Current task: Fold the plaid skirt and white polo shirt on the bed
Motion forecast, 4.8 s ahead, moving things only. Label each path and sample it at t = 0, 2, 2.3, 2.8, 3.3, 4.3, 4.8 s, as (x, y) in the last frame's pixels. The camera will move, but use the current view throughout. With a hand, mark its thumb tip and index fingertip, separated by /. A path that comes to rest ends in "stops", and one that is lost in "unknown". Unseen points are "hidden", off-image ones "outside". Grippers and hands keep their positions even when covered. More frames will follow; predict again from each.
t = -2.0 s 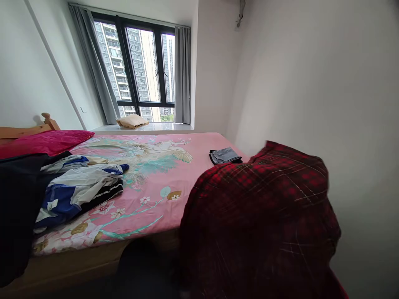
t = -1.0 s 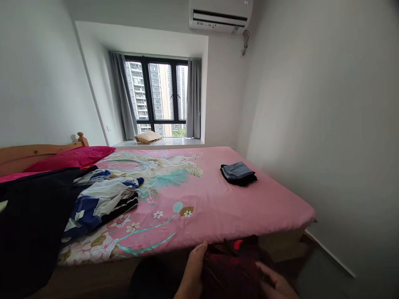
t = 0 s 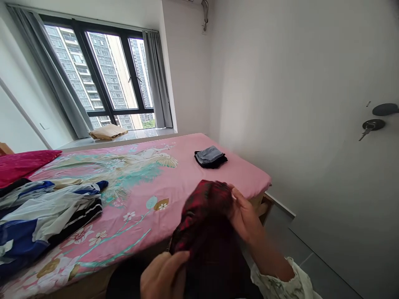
red plaid skirt: (206, 233) (157, 279) (160, 259) (156, 171) (181, 247) (155, 204) (164, 221)
right hand: (234, 190)/(231, 184) (189, 280)/(182, 265) (185, 246)/(183, 249) unknown

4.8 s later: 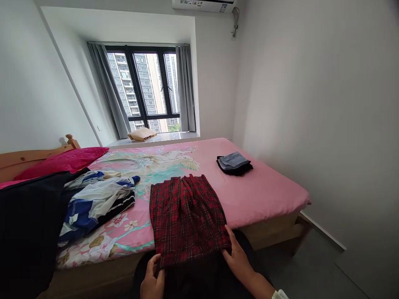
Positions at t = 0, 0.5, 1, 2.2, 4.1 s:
red plaid skirt: (187, 220) (185, 218) (182, 210) (199, 202) (199, 247)
right hand: (225, 247)/(226, 225) (216, 252)/(203, 238) (217, 227)/(210, 221) (253, 130)/(242, 123) (243, 191)/(244, 198)

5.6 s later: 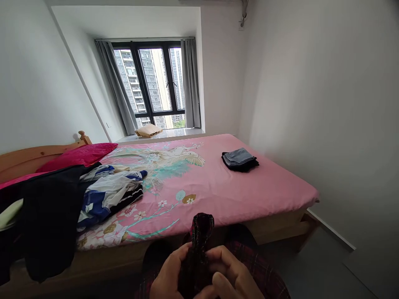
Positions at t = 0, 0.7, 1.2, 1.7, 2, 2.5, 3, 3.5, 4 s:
red plaid skirt: (201, 262) (197, 256) (197, 254) (200, 252) (202, 224) (219, 203) (229, 195) (217, 203) (186, 175)
right hand: (213, 274)/(202, 265) (216, 265)/(211, 260) (210, 261)/(214, 258) (198, 264)/(209, 233) (200, 183)/(207, 175) (199, 150)/(204, 146) (216, 133)/(216, 133) (233, 131)/(229, 131) (239, 171)/(234, 168)

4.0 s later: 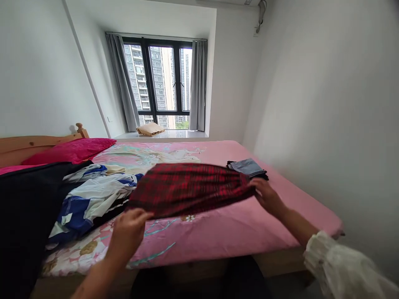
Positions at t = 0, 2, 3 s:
red plaid skirt: (190, 189) (174, 222) (180, 216)
left hand: (142, 223)/(152, 218) (160, 237)/(163, 233) (181, 211)/(184, 203)
right hand: (255, 192)/(249, 187) (190, 205)/(191, 202) (189, 210)/(187, 199)

